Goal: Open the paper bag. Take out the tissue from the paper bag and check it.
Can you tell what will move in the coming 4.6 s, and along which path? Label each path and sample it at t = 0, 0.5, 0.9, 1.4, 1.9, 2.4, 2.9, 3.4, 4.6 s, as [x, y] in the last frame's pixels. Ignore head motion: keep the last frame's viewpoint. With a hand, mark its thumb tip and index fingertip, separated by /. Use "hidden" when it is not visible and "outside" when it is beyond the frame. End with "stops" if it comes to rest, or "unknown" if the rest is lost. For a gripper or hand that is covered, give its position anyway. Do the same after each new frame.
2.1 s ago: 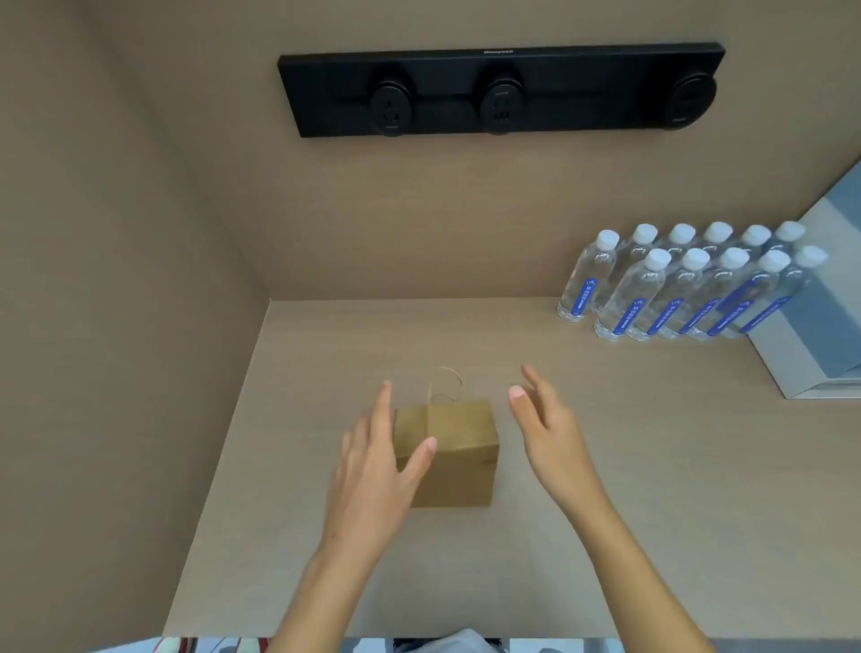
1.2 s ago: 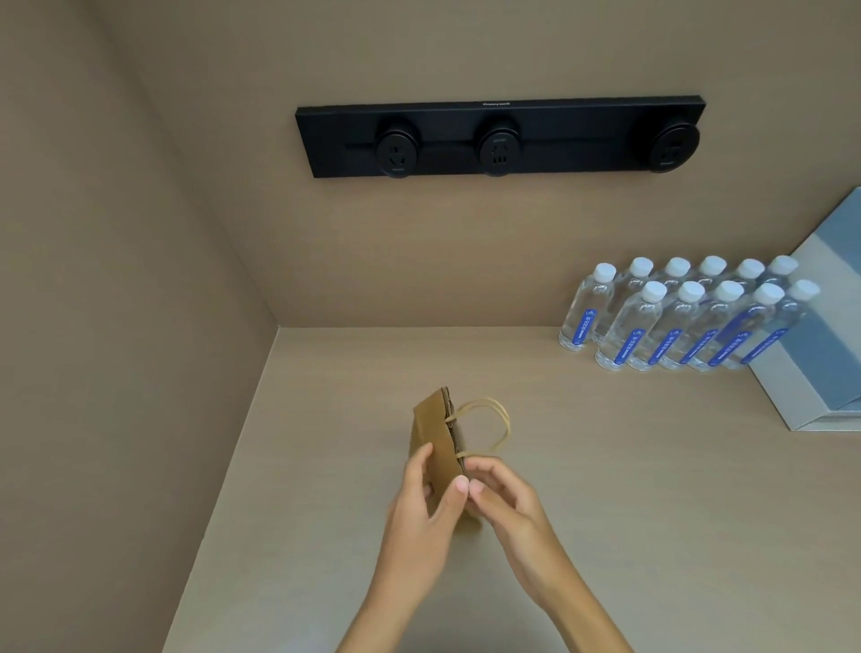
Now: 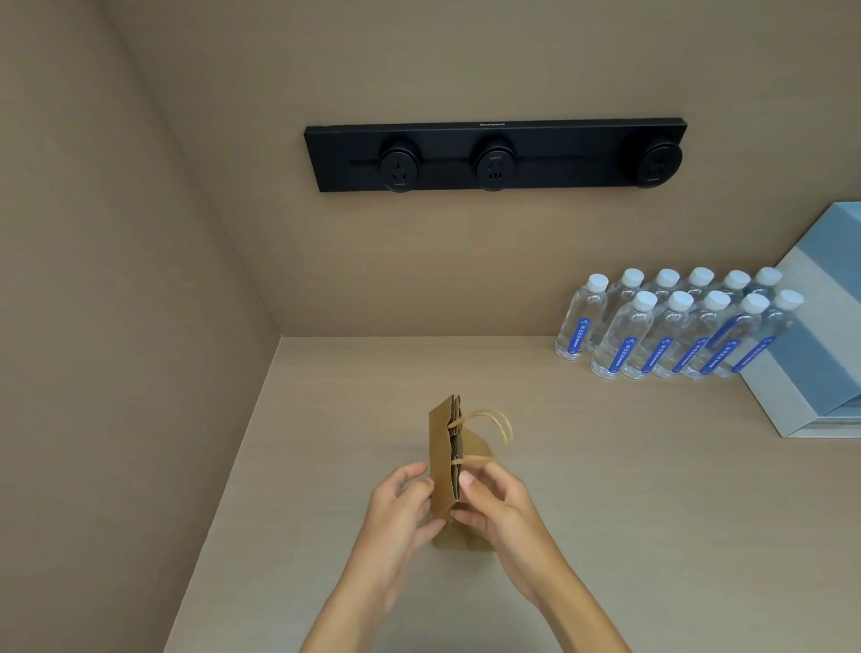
brown paper bag: [457, 471] [454, 463] [449, 459] [459, 472] [461, 471] [454, 475] [465, 478] [456, 476] [432, 458]
white tissue: hidden hidden hidden [439, 477] [439, 477] [439, 477] [439, 477] [402, 475] [401, 391]
left hand: [433, 481]/[436, 467] [438, 483]/[440, 465] [405, 482]/[406, 482] [398, 455]/[391, 459] [403, 445]/[442, 446] [392, 496]/[417, 435] [424, 505]/[435, 439] [411, 514]/[429, 439] [386, 423]/[401, 402]
right hand: [456, 477]/[444, 466] [459, 485]/[439, 468] [467, 483]/[475, 495] [506, 528]/[482, 439] [498, 456]/[514, 472] [556, 484]/[529, 477] [489, 498]/[490, 491] [436, 512]/[442, 499] [472, 414]/[459, 410]

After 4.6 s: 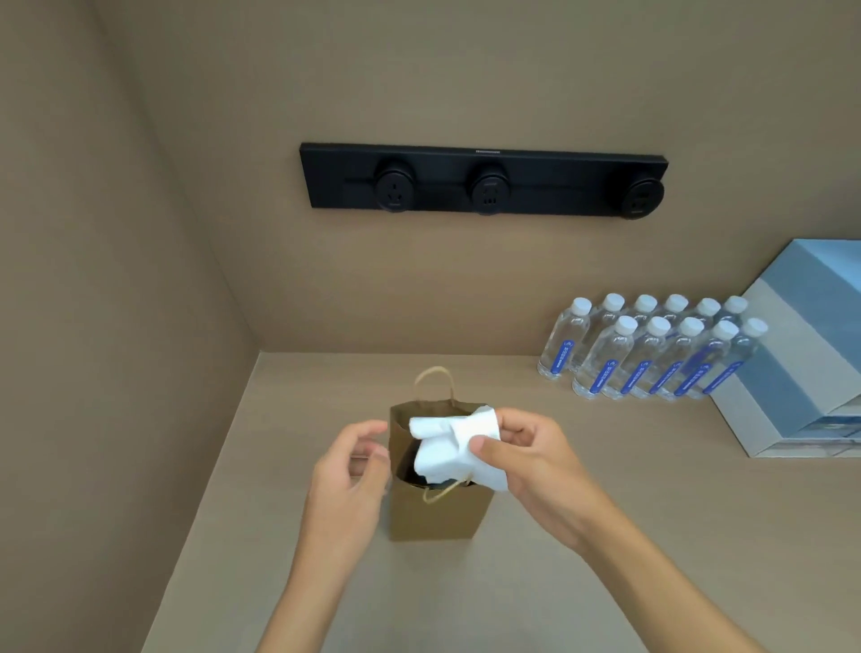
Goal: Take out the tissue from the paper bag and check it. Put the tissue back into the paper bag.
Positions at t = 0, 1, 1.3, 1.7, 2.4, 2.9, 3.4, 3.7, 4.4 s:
brown paper bag: [440, 485] [440, 485] [440, 485] [440, 485] [439, 477] [425, 475] [425, 477] [422, 476] [442, 460]
white tissue: [457, 450] [508, 406] [482, 434] [490, 395] [420, 452] [398, 470] [394, 470] [396, 472] [420, 462]
left hand: [380, 451]/[398, 429] [408, 384]/[386, 336] [430, 396]/[427, 360] [398, 398]/[413, 407] [383, 492]/[406, 431] [378, 504]/[406, 428] [382, 503]/[405, 429] [381, 501]/[404, 431] [403, 505]/[418, 427]
right hand: [470, 442]/[457, 438] [522, 371]/[491, 373] [478, 379]/[487, 372] [481, 394]/[489, 395] [463, 506]/[456, 497] [411, 497]/[423, 488] [414, 488]/[420, 486] [424, 481]/[424, 487] [442, 481]/[446, 476]

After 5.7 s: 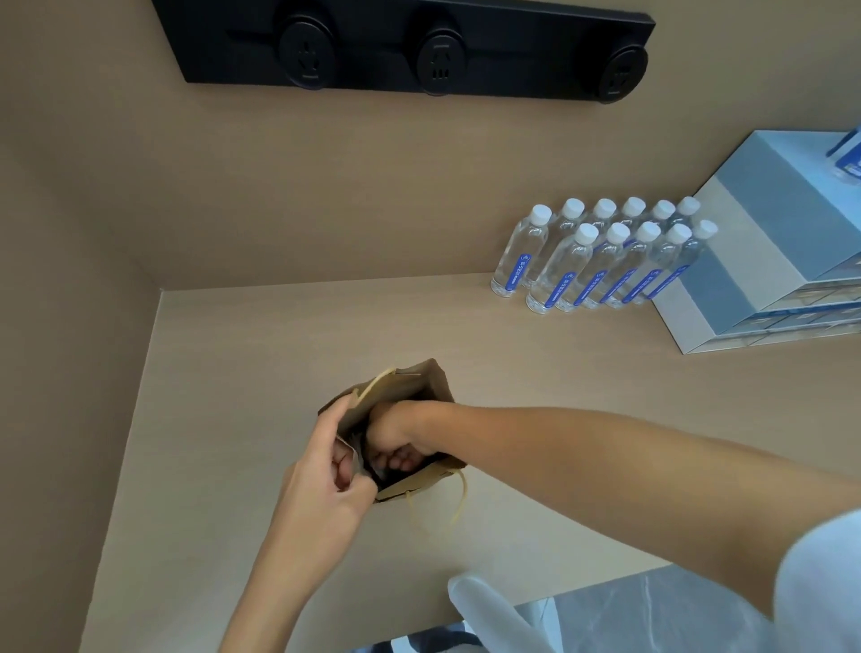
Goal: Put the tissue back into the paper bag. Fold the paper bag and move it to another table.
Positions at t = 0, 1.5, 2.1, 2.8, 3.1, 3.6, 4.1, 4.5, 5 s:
brown paper bag: [397, 431] [396, 448] [373, 469] [379, 468] [372, 468] [384, 443] [393, 451] [399, 471] [401, 475]
left hand: [358, 482]/[367, 393] [355, 490]/[343, 399] [334, 517]/[339, 429] [337, 512]/[338, 421] [335, 512]/[332, 424] [344, 488]/[337, 397] [354, 479]/[346, 393] [371, 469]/[359, 397] [321, 417]/[359, 424]
right hand: [376, 449]/[376, 462] [399, 475]/[418, 468] [360, 502]/[366, 503] [362, 499]/[373, 503] [393, 491]/[404, 497] [405, 453]/[410, 456] [406, 461]/[394, 454] [399, 430]/[400, 447] [446, 386]/[426, 411]

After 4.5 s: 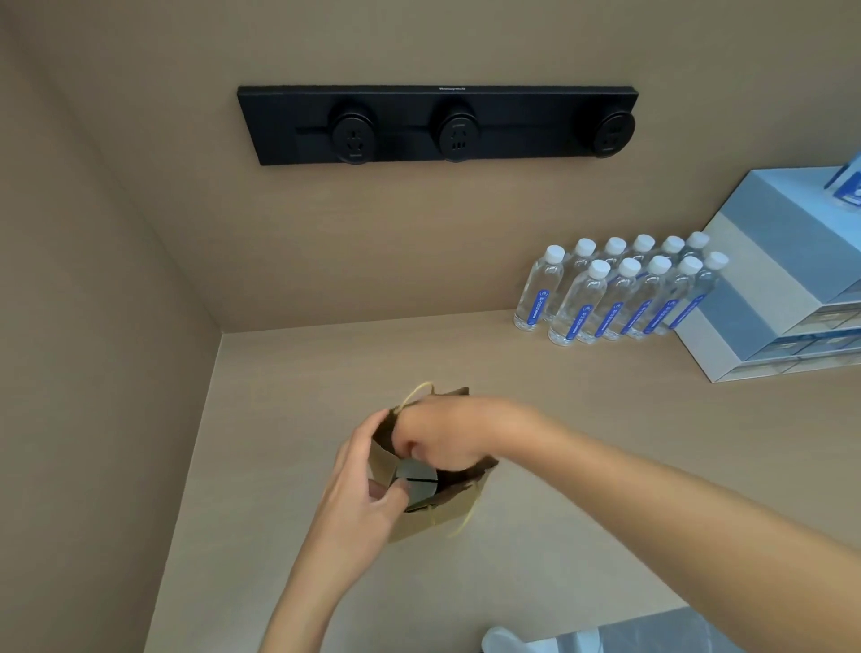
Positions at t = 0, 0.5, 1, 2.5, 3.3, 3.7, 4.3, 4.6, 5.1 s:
brown paper bag: [430, 474] [431, 483] [433, 489] [450, 483] outside outside outside outside outside
left hand: [406, 477]/[396, 409] [362, 430]/[394, 439] [415, 479]/[399, 456] [417, 479]/[423, 481] outside outside outside outside outside
right hand: [430, 442]/[431, 458] [471, 404]/[454, 428] [461, 473]/[452, 452] [475, 461]/[469, 456] outside outside outside outside outside

